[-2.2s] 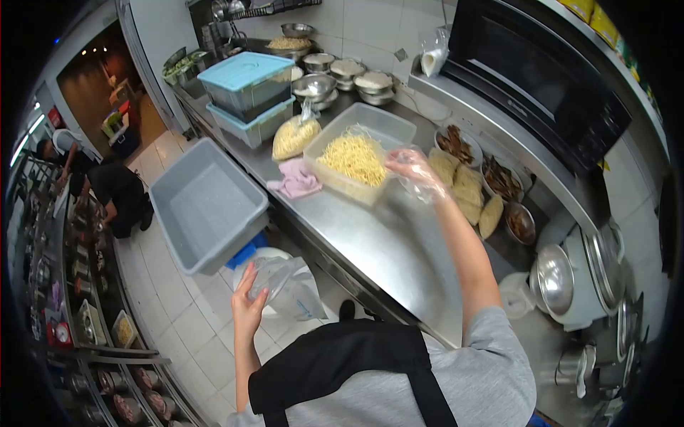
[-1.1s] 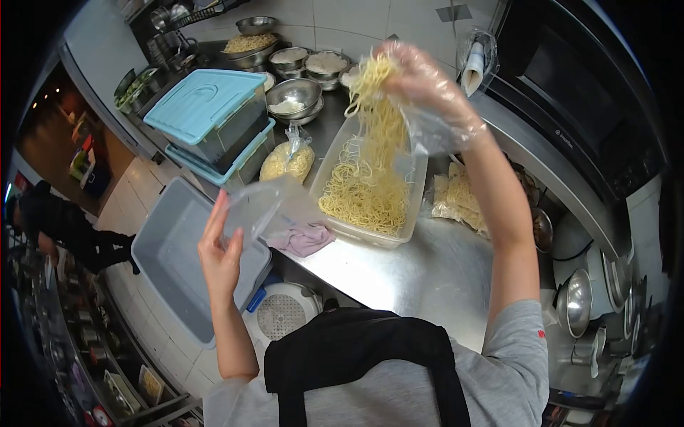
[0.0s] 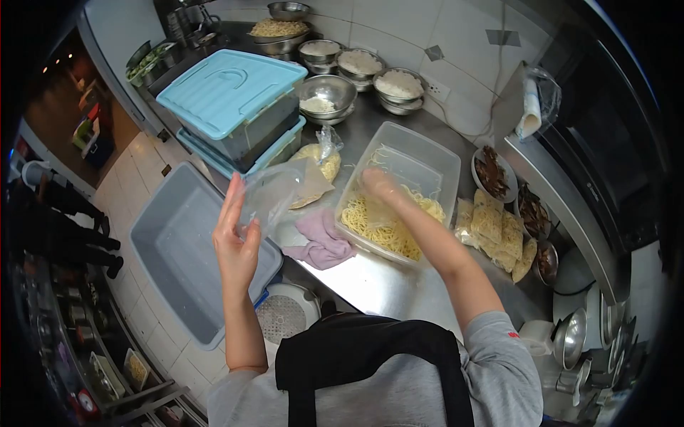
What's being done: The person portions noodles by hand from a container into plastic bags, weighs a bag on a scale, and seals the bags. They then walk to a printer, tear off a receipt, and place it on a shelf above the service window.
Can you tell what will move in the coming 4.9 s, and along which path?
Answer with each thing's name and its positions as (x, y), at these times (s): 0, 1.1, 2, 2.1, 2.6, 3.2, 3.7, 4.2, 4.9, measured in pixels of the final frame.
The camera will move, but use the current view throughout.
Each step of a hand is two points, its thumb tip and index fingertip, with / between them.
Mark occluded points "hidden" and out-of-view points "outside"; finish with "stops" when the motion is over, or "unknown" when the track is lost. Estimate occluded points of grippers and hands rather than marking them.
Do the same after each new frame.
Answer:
clear plastic bag: (280, 192) (262, 232) (249, 239) (246, 240) (261, 230) (321, 218) (289, 223) (310, 239) (368, 209)
thick noodle strand: hidden hidden hidden hidden (430, 129) (436, 171) (391, 209) (383, 216) (391, 202)
left hand: (252, 221)/(245, 180) (243, 260)/(232, 226) (234, 271)/(219, 238) (232, 272)/(217, 239) (240, 262)/(227, 231) (302, 205)/(297, 191) (270, 220)/(264, 206) (283, 230)/(280, 221) (378, 191)/(372, 190)
right hand: (363, 180)/(366, 175) (360, 185)/(366, 176) (368, 185)/(367, 182) (368, 179)/(368, 177) (437, 66)/(437, 74) (470, 80)/(457, 87) (397, 192)/(398, 192) (390, 191)/(393, 192) (399, 194)/(400, 197)

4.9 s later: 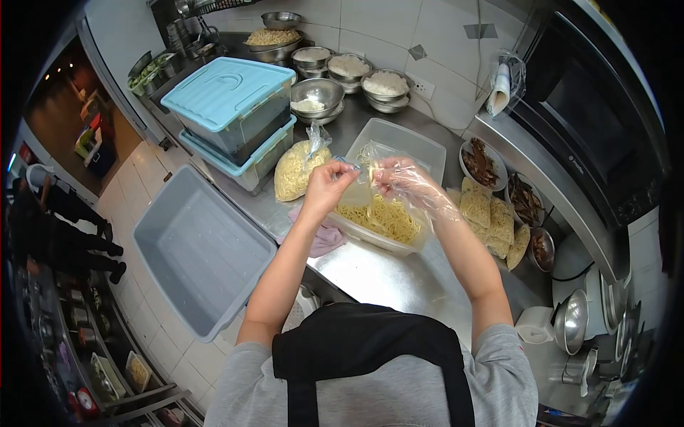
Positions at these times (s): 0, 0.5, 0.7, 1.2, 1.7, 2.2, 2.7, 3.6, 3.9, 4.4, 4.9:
clear plastic bag: (351, 190) (339, 184) (315, 178) (305, 178) (326, 175) (284, 226) (236, 411) outside outside outside outside
thick noodle strand: (371, 181) (374, 164) (374, 175) (406, 166) (430, 163) (454, 161) (349, 190) outside outside hidden hidden
left hand: (359, 173)/(354, 173) (332, 167)/(330, 168) (306, 165)/(304, 169) (289, 162)/(286, 167) (324, 163)/(317, 162) (258, 233)/(251, 224) (225, 424)/(221, 419) outside outside outside outside
right hand: (376, 172)/(378, 176) (414, 159)/(410, 163) (440, 153)/(435, 157) (504, 157)/(502, 155) (534, 161)/(524, 151) (490, 152)/(481, 151) (380, 185)/(368, 184) outside unknown

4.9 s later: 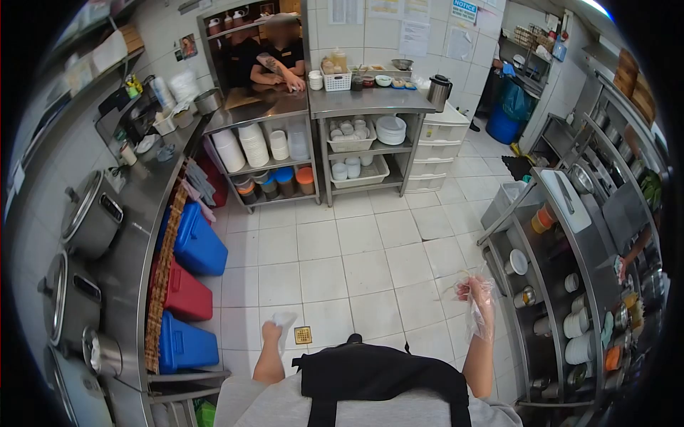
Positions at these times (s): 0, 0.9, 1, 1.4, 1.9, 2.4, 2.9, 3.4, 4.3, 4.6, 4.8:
clear plastic bag: (283, 325) (343, 226) (359, 212) (411, 175) (458, 158) (495, 221) (464, 323) outside outside hidden hidden
thick noodle strand: (460, 286) (510, 166) (514, 159) (540, 139) hidden hidden hidden hidden hidden hidden hidden
left hand: (280, 325)/(276, 325) (345, 223)/(340, 224) (361, 210)/(356, 210) (411, 174)/(407, 175) (459, 159)/(457, 159) (497, 220)/(497, 221) (469, 322)/(469, 329) outside unknown
right hand: (473, 275)/(467, 277) (514, 166)/(514, 170) (526, 152)/(526, 156) (549, 130)/(552, 132) (549, 167)/(551, 171) (350, 294)/(345, 293) (326, 264)/(320, 266) (276, 344)/(272, 341) outside unknown

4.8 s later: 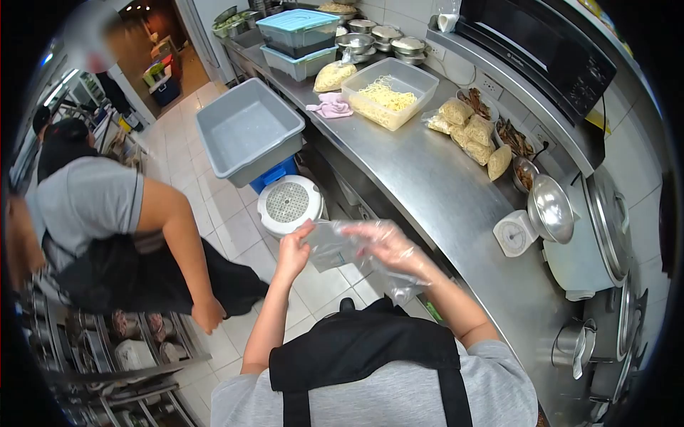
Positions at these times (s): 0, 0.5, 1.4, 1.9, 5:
clear plastic bag: (331, 243) (300, 126) (310, 61) (322, 41) (346, 45)
handful of yellow noodles: hidden hidden (387, 86) (388, 68) (405, 5)
left hand: (305, 244)/(313, 225) (278, 140)/(279, 121) (297, 67)/(299, 59) (307, 43)/(311, 34) (328, 46)/(333, 34)
right hand: (364, 243)/(347, 231) (411, 92)/(409, 86) (390, 79)/(395, 73) (388, 60)/(399, 57) outside

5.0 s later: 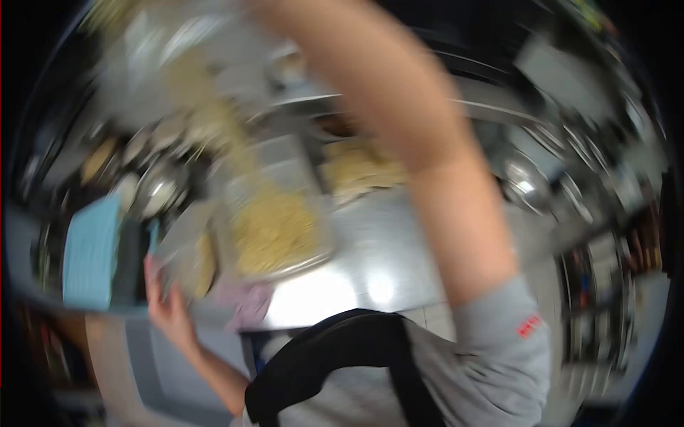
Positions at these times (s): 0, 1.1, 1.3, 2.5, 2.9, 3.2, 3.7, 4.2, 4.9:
clear plastic bag: (187, 251) (184, 229) (170, 243) (163, 275) (175, 233) (183, 209) (201, 170) (226, 181) (240, 184)
handful of yellow noodles: (198, 91) (211, 136) (238, 152) (193, 121) (195, 127) (197, 130) (201, 137) (222, 177) (246, 200)
left hand: (175, 283)/(154, 258) (166, 270)/(146, 248) (157, 284)/(139, 262) (153, 297)/(133, 277) unknown
right hand: (132, 7)/outside (239, 132)/(233, 119) (248, 140)/(243, 131) (150, 39)/(146, 39) unknown

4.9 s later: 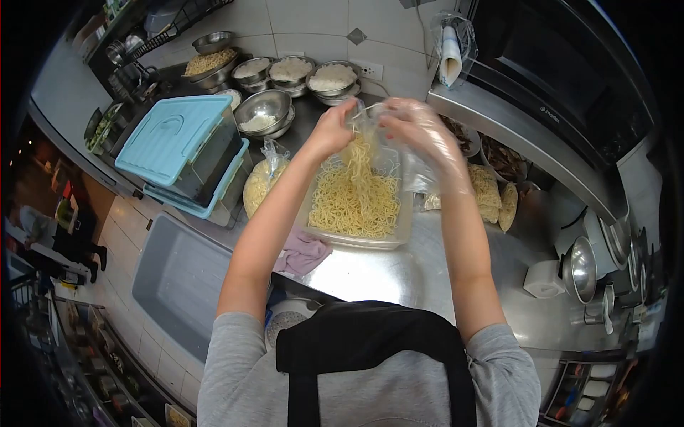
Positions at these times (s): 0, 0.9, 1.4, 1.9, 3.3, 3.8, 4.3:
clear plastic bag: (361, 144) (329, 139) (312, 132) (318, 111) (325, 144) (334, 100) (346, 48)
handful of yellow noodles: (360, 160) (353, 131) (323, 142) (324, 121) (328, 150) (339, 106) (353, 54)
left hand: (349, 132)/(352, 96) (332, 124)/(336, 93) (321, 110)/(324, 77) (323, 81)/(322, 49) (334, 118)/(344, 91) unknown
right hand: (379, 121)/(382, 109) (376, 97)/(373, 91) (370, 118)/(379, 117) (350, 200)/(351, 174) (370, 150)/(370, 112) unknown

